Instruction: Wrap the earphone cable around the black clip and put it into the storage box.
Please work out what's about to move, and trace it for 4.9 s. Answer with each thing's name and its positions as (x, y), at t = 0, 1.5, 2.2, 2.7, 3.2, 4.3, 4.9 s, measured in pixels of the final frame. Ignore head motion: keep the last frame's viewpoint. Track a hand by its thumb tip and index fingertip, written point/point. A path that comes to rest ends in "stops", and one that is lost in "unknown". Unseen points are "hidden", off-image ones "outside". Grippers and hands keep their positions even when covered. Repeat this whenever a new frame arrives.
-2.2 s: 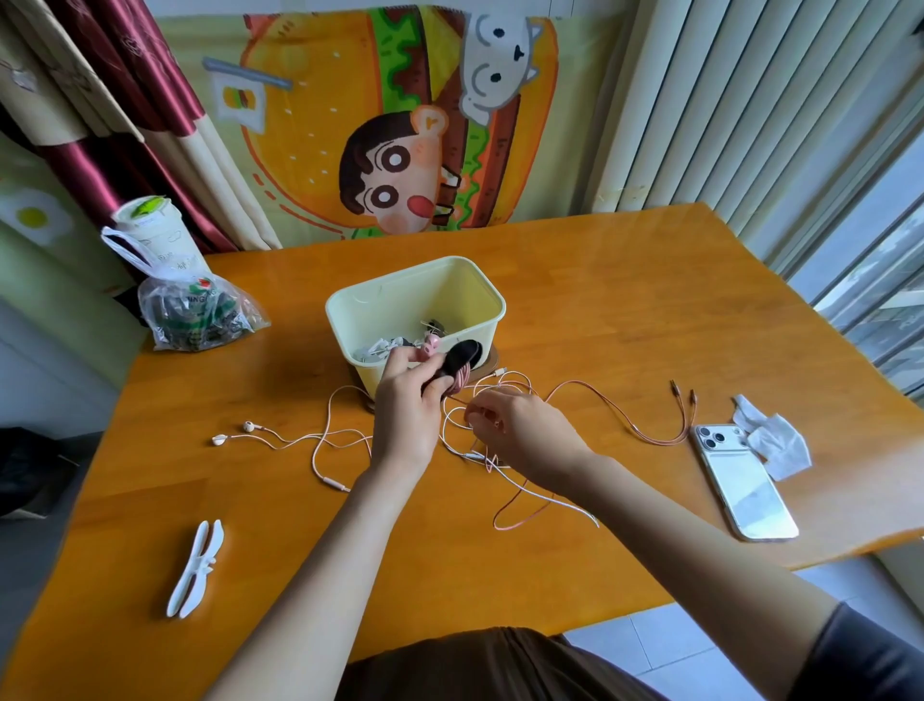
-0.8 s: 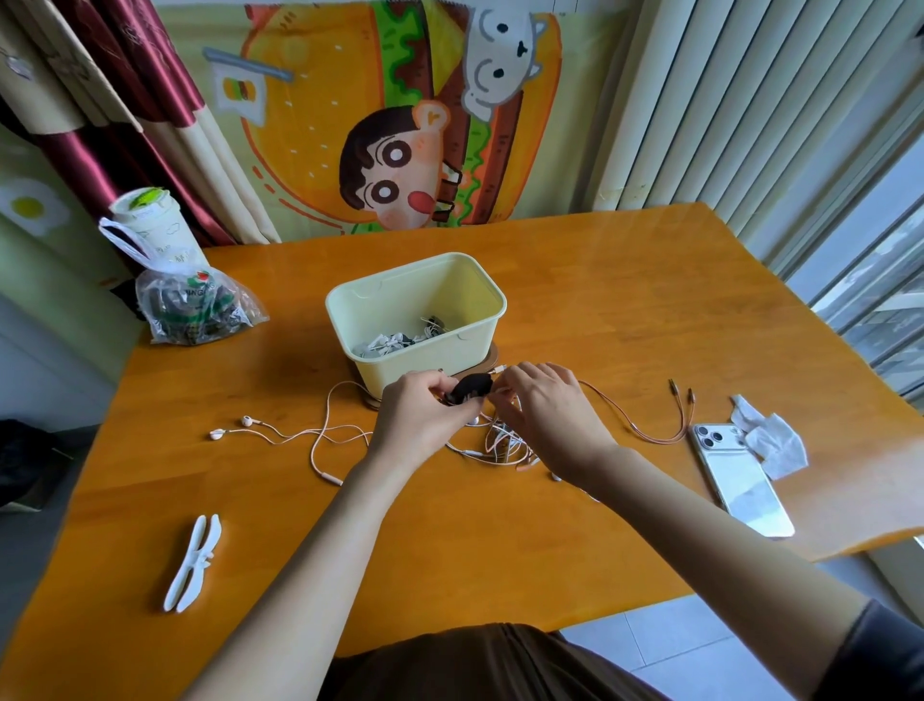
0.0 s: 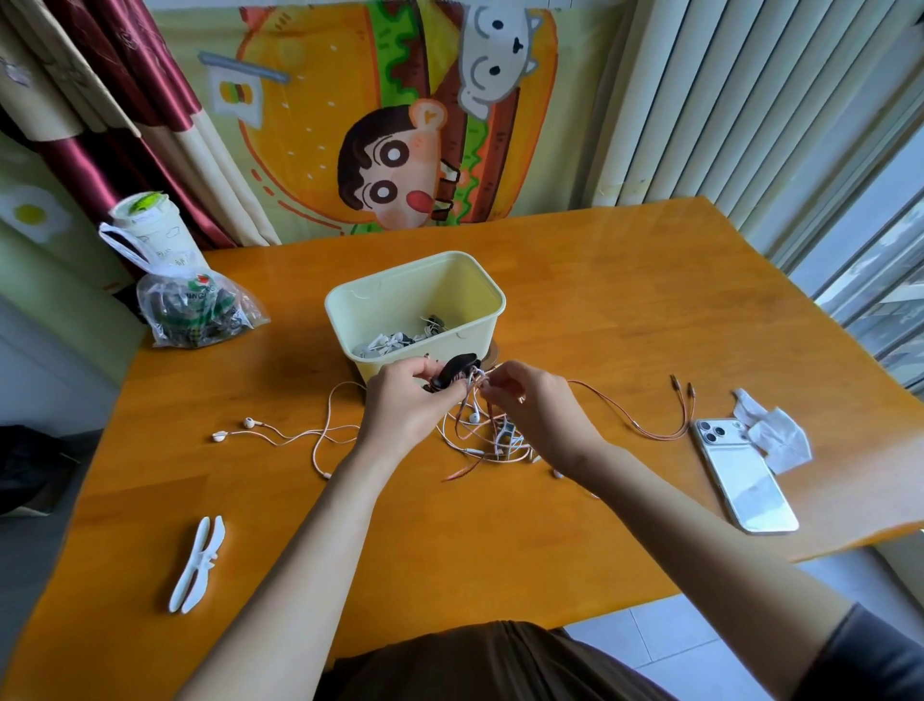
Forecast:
black cable clip: (453, 371) (433, 380) (428, 386) (440, 381) (436, 380) (455, 380) (468, 386)
pink earphone cable: (475, 384) (462, 382) (471, 408) (461, 404) (464, 411) (478, 400) (490, 398)
left hand: (463, 378)/(455, 380) (444, 383)/(435, 392) (438, 388)/(425, 394) (451, 383)/(433, 387) (445, 385)/(426, 385) (465, 389)/(448, 382) (473, 396)/(457, 385)
right hand: (484, 383)/(484, 379) (485, 387)/(480, 391) (562, 419)/(556, 381) (443, 417)/(464, 405) (486, 417)/(478, 440) (486, 375)/(492, 386) (513, 378)/(503, 404)

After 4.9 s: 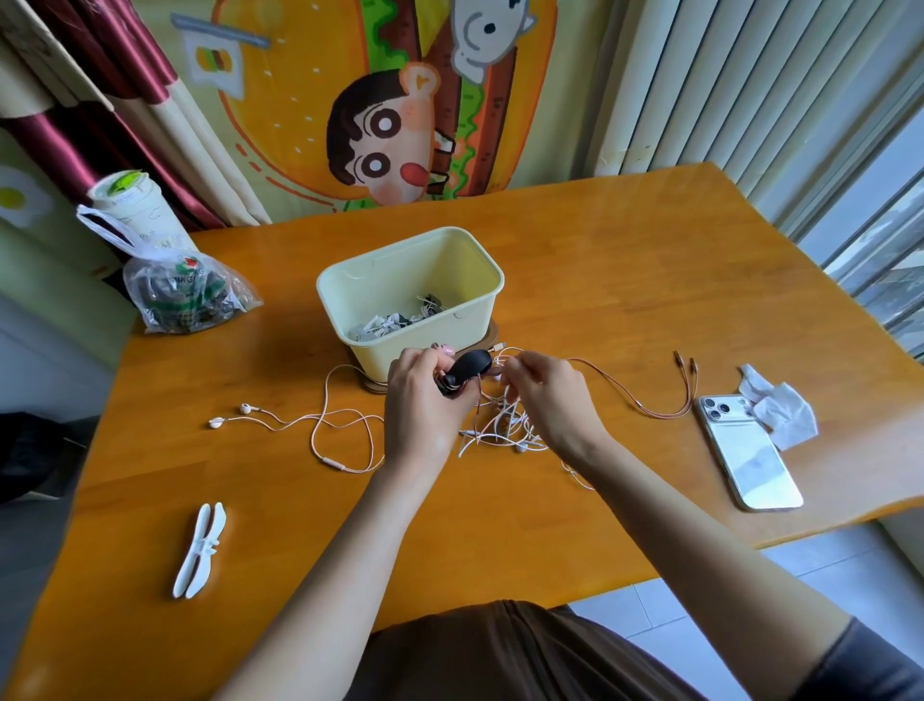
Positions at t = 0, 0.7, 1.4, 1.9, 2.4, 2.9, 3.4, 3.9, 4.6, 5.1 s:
black cable clip: (465, 370) (463, 375) (421, 364) (434, 351) (399, 357) (426, 352) (422, 322) (448, 336) (472, 361) (473, 346)
pink earphone cable: (488, 382) (487, 392) (462, 383) (462, 379) (500, 324) (471, 363) (464, 341) (472, 355) (506, 343) (485, 356)
left hand: (471, 380)/(453, 369) (472, 379)/(448, 365) (432, 369)/(412, 364) (445, 355)/(430, 356) (414, 358)/(395, 360) (439, 355)/(422, 354) (434, 323)/(420, 322) (458, 338)/(443, 339) (485, 371)/(474, 366) (493, 326)/(496, 328)
right hand: (511, 361)/(501, 388) (498, 382)/(501, 392) (551, 372)/(552, 372) (458, 411)/(456, 409) (599, 283)/(582, 301) (564, 358)/(570, 324) (496, 370)/(494, 386) (469, 371)/(470, 326) (530, 305)/(522, 317) (499, 376)/(487, 399)

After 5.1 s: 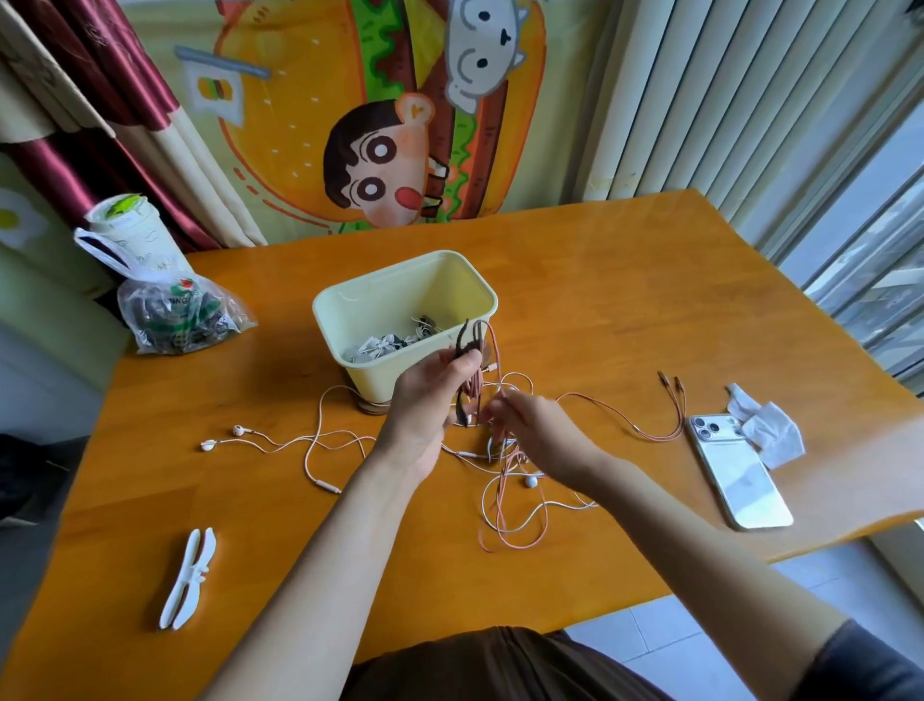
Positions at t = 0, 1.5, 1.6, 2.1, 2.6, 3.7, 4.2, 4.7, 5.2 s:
black cable clip: (469, 370) (461, 369) (468, 360) (429, 349) (439, 368) (443, 366) (456, 406) (470, 419) (487, 412)
pink earphone cable: (481, 379) (462, 379) (470, 375) (445, 353) (476, 338) (448, 374) (466, 412) (478, 416) (495, 411)
left hand: (489, 351)/(492, 352) (467, 347)/(473, 351) (473, 345)/(480, 348) (434, 324)/(436, 320) (446, 363)/(450, 375) (436, 346)/(456, 341) (467, 393)/(469, 395) (472, 401)/(486, 403) (496, 411)/(501, 390)
right hand: (494, 398)/(483, 421) (513, 406)/(508, 353) (483, 410)/(478, 349) (455, 399)/(456, 395) (552, 316)/(527, 336) (462, 423)/(455, 446) (478, 392)/(476, 405) (491, 366)/(493, 373) (509, 369)/(506, 388)

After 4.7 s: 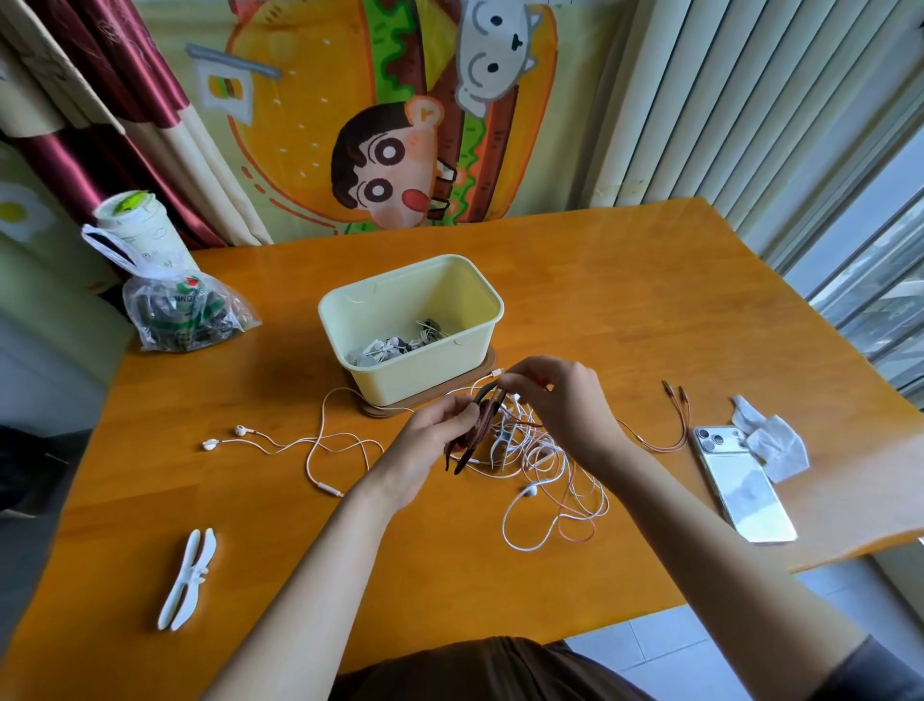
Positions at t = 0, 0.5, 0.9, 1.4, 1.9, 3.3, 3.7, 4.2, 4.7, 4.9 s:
black cable clip: (475, 426) (493, 421) (472, 383) (446, 376) (442, 370) (485, 430) (456, 400) (430, 393) (478, 431) (486, 441)
pink earphone cable: (484, 423) (501, 420) (474, 383) (453, 377) (443, 370) (490, 424) (454, 396) (434, 391) (489, 428) (497, 437)
left hand: (478, 408)/(491, 411) (503, 421)/(507, 399) (476, 383)/(491, 356) (454, 375)/(458, 364) (431, 362)/(452, 359) (493, 427)/(508, 408) (451, 402)/(471, 369) (432, 387)/(438, 377) (483, 428)/(487, 412) (492, 442)/(497, 423)
right hand: (498, 374)/(499, 381) (515, 378)/(513, 397) (494, 399)/(484, 419) (469, 438)/(451, 451) (469, 437)/(453, 455) (510, 380)/(509, 402) (492, 406)/(484, 429) (464, 456)/(462, 485) (511, 400)/(505, 418) (508, 395)/(514, 399)

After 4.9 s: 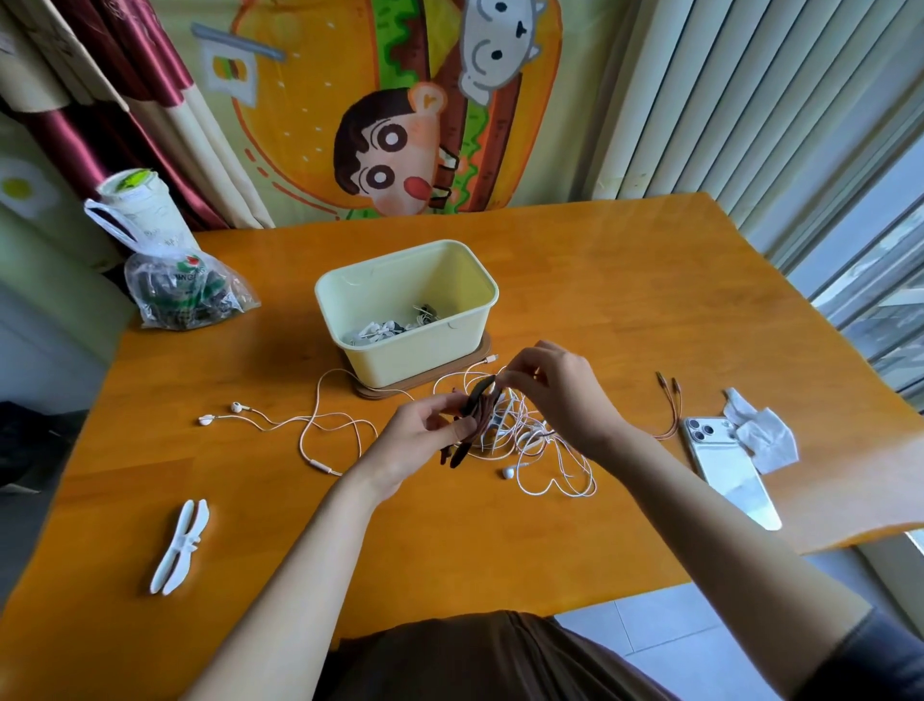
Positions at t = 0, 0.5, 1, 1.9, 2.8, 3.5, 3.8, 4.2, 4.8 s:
black cable clip: (472, 419) (463, 409) (421, 377) (438, 436) (410, 369) (385, 389) (434, 433) (451, 418) (400, 356)
pink earphone cable: (484, 415) (463, 408) (421, 375) (447, 437) (412, 367) (393, 388) (443, 431) (457, 416) (400, 355)
left hand: (477, 420)/(484, 402) (464, 419)/(479, 400) (416, 368)/(435, 363) (439, 442)/(439, 419) (409, 370)/(428, 344) (388, 395)/(380, 377) (437, 433)/(445, 416) (447, 418)/(462, 397) (404, 354)/(420, 337)
right hand: (496, 374)/(502, 379) (481, 379)/(488, 408) (447, 421)/(440, 444) (495, 394)/(494, 394) (446, 397)/(444, 411) (449, 432)/(439, 443) (474, 381)/(473, 383) (481, 361)/(481, 366) (438, 402)/(426, 443)

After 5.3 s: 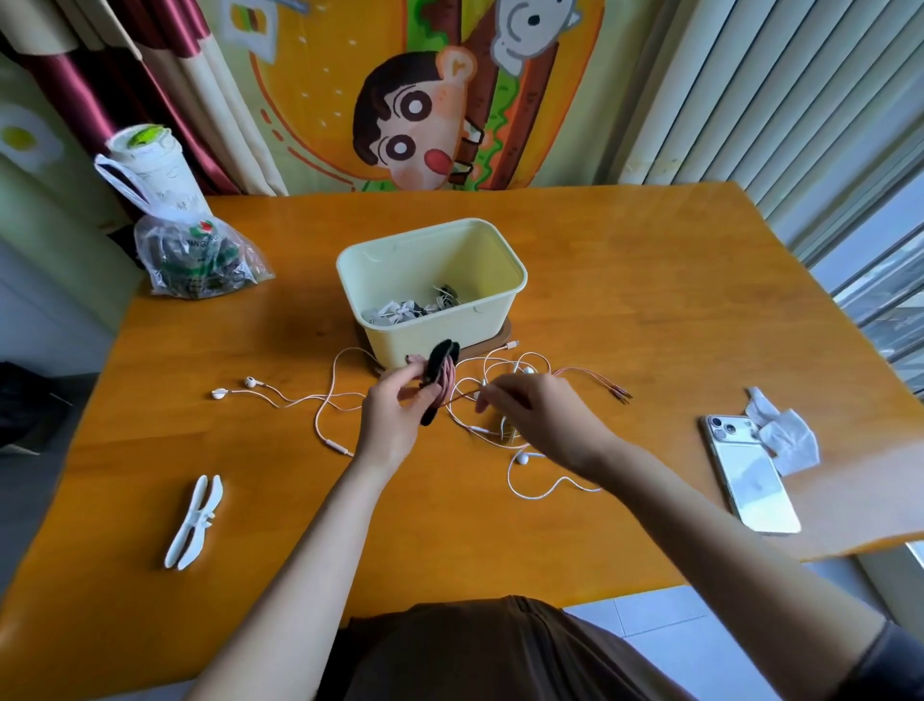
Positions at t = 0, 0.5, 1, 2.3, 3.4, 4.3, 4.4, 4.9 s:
black cable clip: (439, 379) (489, 419) (489, 406) (472, 394) (433, 368) (480, 418) (482, 412) (468, 374)
pink earphone cable: (446, 380) (494, 416) (493, 404) (479, 391) (441, 371) (487, 416) (488, 409) (471, 370)
left hand: (433, 383)/(436, 357) (485, 418)/(503, 399) (487, 403)/(503, 387) (472, 393)/(487, 374) (430, 368)/(426, 344) (479, 413)/(494, 391) (477, 409)/(495, 391) (459, 373)/(484, 359)
right hand: (486, 386)/(482, 414) (515, 364)/(515, 376) (516, 353)/(513, 375) (503, 326)/(507, 342) (465, 410)/(450, 420) (507, 369)/(508, 369) (504, 364)/(510, 369) (498, 370)/(473, 362)

